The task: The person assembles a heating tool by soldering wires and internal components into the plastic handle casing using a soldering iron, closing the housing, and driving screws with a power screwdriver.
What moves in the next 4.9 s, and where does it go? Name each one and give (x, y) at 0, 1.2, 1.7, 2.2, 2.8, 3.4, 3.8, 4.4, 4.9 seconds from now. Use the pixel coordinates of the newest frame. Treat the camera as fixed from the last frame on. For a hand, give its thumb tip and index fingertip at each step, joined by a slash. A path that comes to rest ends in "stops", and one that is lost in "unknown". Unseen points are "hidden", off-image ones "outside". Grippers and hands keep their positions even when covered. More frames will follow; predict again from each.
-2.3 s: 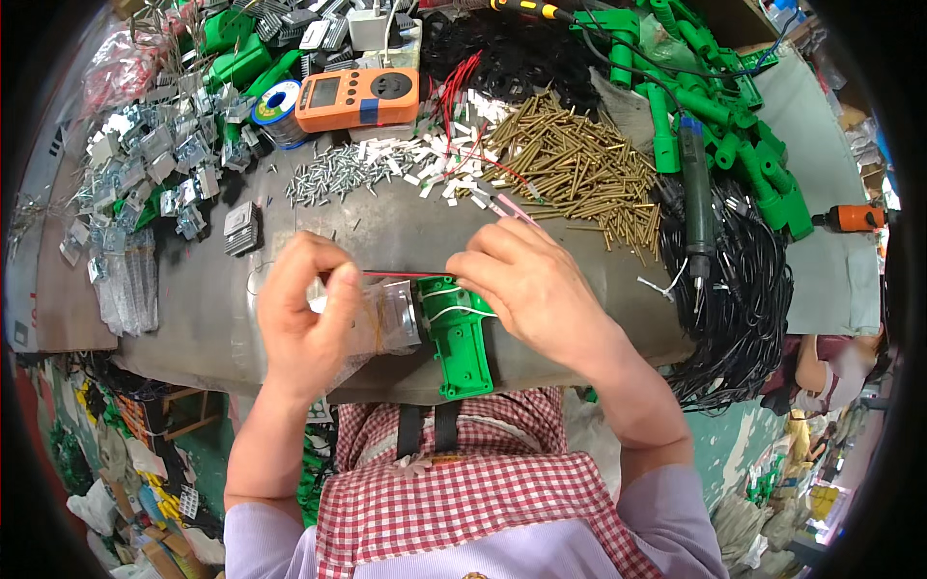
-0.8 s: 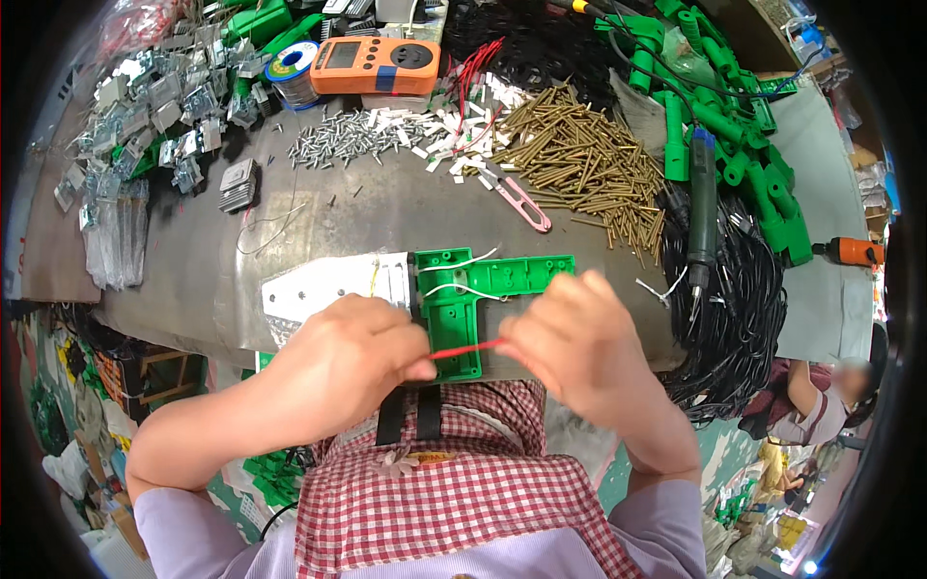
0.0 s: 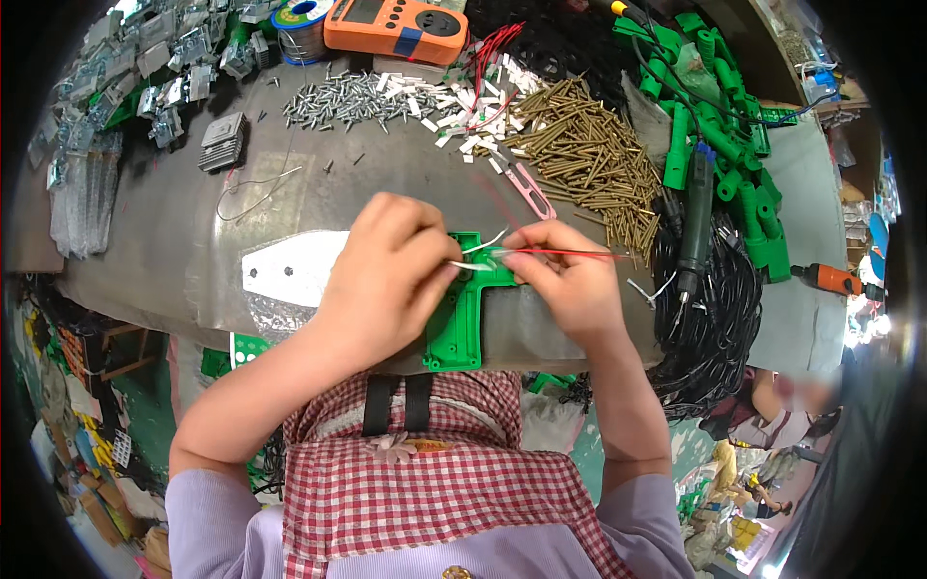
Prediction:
green handle casing with wrapped metal blade: (463, 282) (443, 283) (447, 295) (447, 316) (458, 305) (460, 294) (480, 295) (465, 313) (458, 313)
indicator light with thin red leads: (558, 253) (537, 231) (514, 289) (486, 254) (390, 381) (354, 336) (423, 291) (440, 279) (436, 278)
left hand: (438, 269)/(449, 247) (428, 261)/(428, 256) (433, 264)/(430, 255) (435, 271)/(435, 261) (455, 355)/(446, 253) (422, 330)/(432, 248) (469, 311)/(482, 250) (439, 270)/(441, 256) (439, 271)/(440, 257)
right hand: (509, 257)/(507, 243) (547, 253)/(538, 233) (497, 286)/(490, 270) (491, 289)/(490, 279) (536, 328)/(545, 305) (523, 343)/(531, 315) (550, 280)/(549, 268) (481, 284)/(488, 279) (473, 303)/(479, 293)

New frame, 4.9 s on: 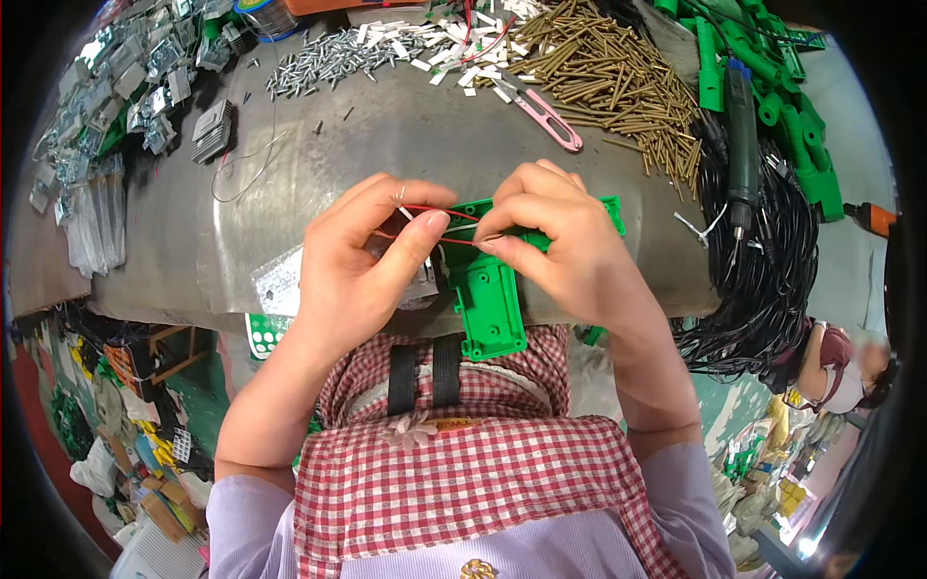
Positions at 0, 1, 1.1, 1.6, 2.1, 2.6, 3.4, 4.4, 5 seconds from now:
indicator light with thin red leads: (442, 227) (465, 242) (490, 242) (510, 223) (460, 195) (464, 181) (439, 197) stops
left hand: (440, 218)/(441, 203) (450, 252)/(432, 189) (480, 352)/(497, 297) (446, 224)/(442, 215) (446, 177)/(447, 164) (456, 179)/(454, 173) (389, 189)/(417, 162) (405, 182)/(391, 180) (400, 195)/(395, 182)
right hand: (490, 251)/(496, 239) (481, 244)/(485, 232) (489, 230)/(495, 218) (489, 225)/(502, 215) (465, 201)/(477, 203) (465, 197)/(480, 209) (450, 223)/(461, 216) (445, 205)/(452, 197) (443, 215)/(457, 203)

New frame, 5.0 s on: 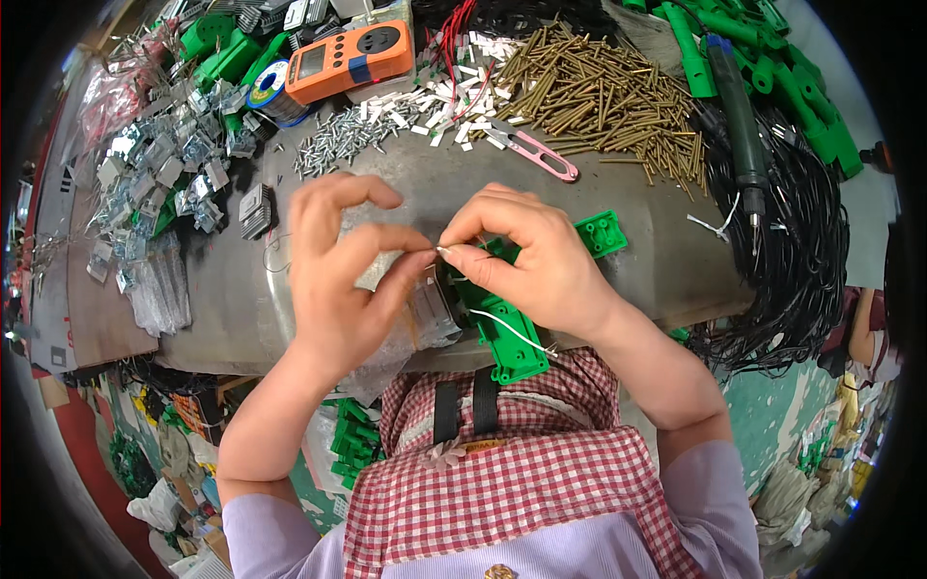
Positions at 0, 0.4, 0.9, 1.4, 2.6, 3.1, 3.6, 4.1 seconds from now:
green handle casing with wrapped metal blade: (478, 297) (478, 296) (476, 315) (475, 297) (481, 310) (481, 299) (455, 307) (458, 286)
indicator light with thin red leads: (442, 250) (443, 250) (437, 256) (449, 229) (437, 252) (452, 257) (488, 264) (488, 264)
small white insulating sleeve: hidden hidden hidden hidden (397, 246) (438, 253) (467, 240) (467, 240)
left hand: (416, 255)/(408, 246) (415, 249)/(407, 234) (422, 267)/(415, 263) (423, 168)/(418, 172) (403, 258)/(383, 213) (436, 263)/(429, 241) (385, 265)/(375, 281) (384, 346)/(392, 249)
right hand: (452, 267)/(462, 255) (451, 261)/(462, 252) (445, 259)/(459, 249) (457, 248)/(473, 241) (450, 267)/(462, 262) (456, 274)/(464, 261) (486, 259)/(492, 227) (859, 228)/(857, 233)

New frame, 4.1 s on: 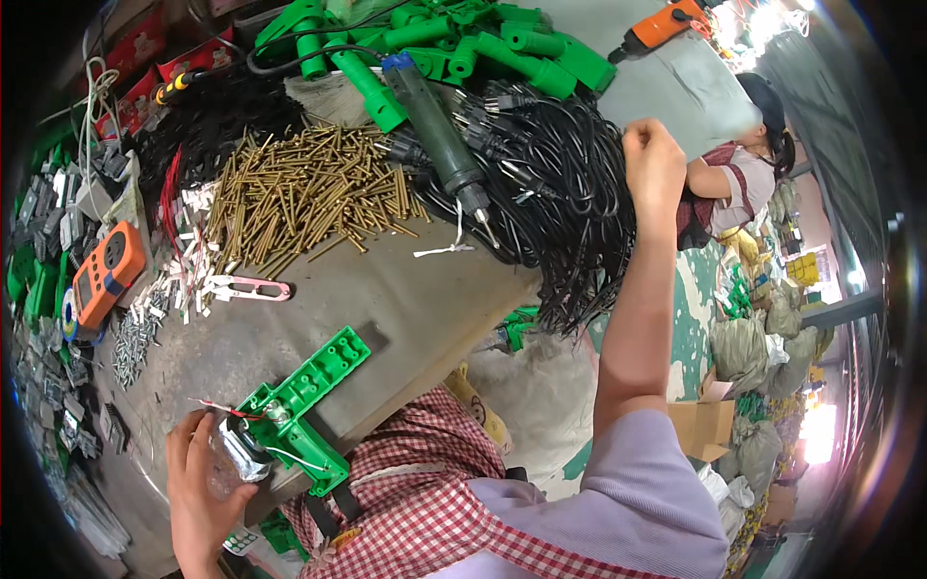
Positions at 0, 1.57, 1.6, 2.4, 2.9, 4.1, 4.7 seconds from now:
black power cord with plug: (594, 166) (376, 166) (389, 166) (417, 168) (414, 175) (382, 190) (374, 187)
left hand: (251, 497)/(204, 423) (215, 388)/(213, 370) (210, 382)/(210, 368) (183, 229)/(182, 217) (184, 222)/(184, 215) (190, 345)/(198, 346) (234, 366)/(227, 354)
right hand: (630, 127)/(631, 133) (264, 364)/(242, 332) (262, 365)/(247, 343) (267, 342)/(252, 327) (243, 288)/(244, 296) (238, 344)/(233, 338) (252, 356)/(216, 315)

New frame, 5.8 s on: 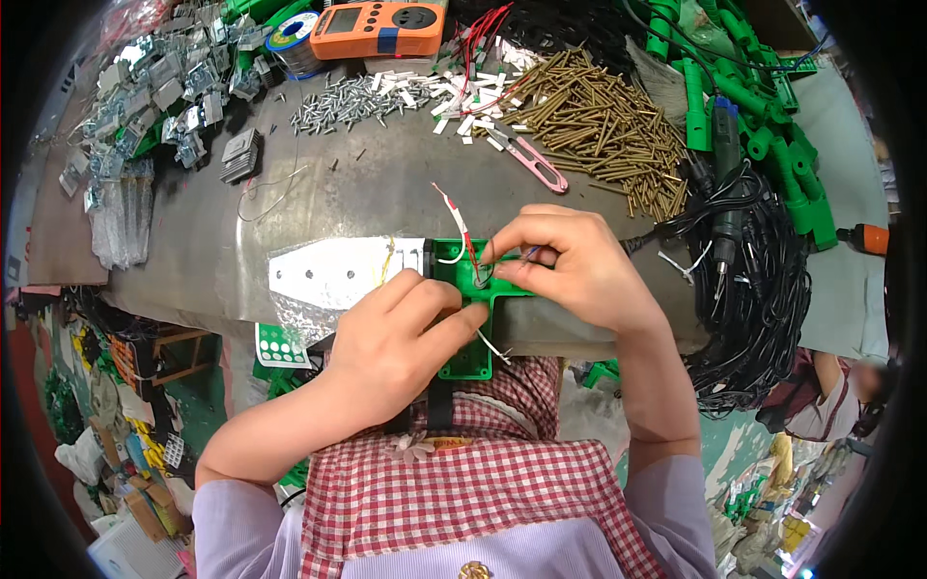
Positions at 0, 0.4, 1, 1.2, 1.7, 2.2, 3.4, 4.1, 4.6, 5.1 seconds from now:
green handle casing with wrapped metal blade: (455, 275) (459, 293) (461, 303) (464, 291) (462, 287) (461, 292) (471, 300) (468, 284) (481, 285) (469, 286)
black power cord with plug: (695, 214) (674, 211) (671, 211) (678, 208) (683, 214) (672, 213) (666, 199) (674, 192) (696, 207) (692, 211)
left hand: (453, 336)/(474, 312) (436, 248)/(445, 236) (444, 241)/(450, 231) (451, 246)/(453, 230) (445, 252)/(448, 240) (451, 243)/(445, 223) (447, 263)/(444, 253) (446, 261)/(440, 239) (448, 273)/(471, 250) (472, 231)/(470, 220)
right hand: (508, 271)/(500, 257) (458, 262)/(469, 254) (454, 267)/(470, 256) (468, 260)/(477, 239) (498, 218)/(497, 216) (478, 236)/(478, 236) (471, 254)/(481, 241) (480, 234)/(477, 219) (513, 228)/(504, 211) (483, 243)/(473, 236)

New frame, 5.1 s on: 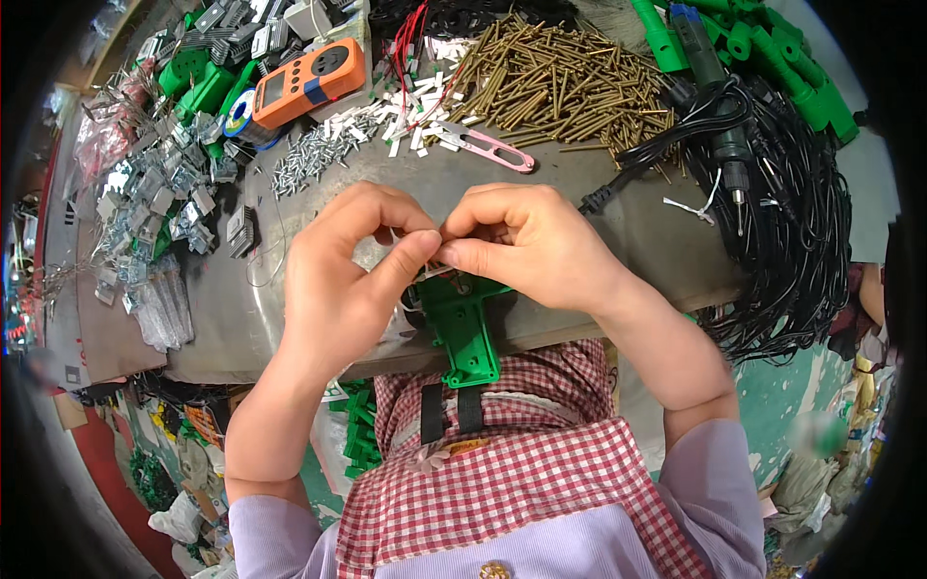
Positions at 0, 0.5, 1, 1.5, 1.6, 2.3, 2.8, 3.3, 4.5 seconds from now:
small white insulating sleeve: hidden hidden hidden hidden hidden hidden hidden (415, 202) (465, 230)
left hand: (430, 246)/(422, 237) (402, 241)/(414, 222) (409, 234)/(387, 225) (401, 227)/(379, 221) (418, 238)/(407, 225) (381, 148)/(373, 146) (385, 155)/(382, 145) (410, 203)/(400, 196) (429, 221)/(441, 202)
right hand: (444, 254)/(440, 248) (450, 244)/(441, 246) (458, 243)/(466, 233) (457, 247)/(465, 236) (454, 253)/(462, 242) (457, 239)/(473, 232) (453, 237)/(472, 228) (452, 231)/(472, 225) (470, 259)/(486, 238)

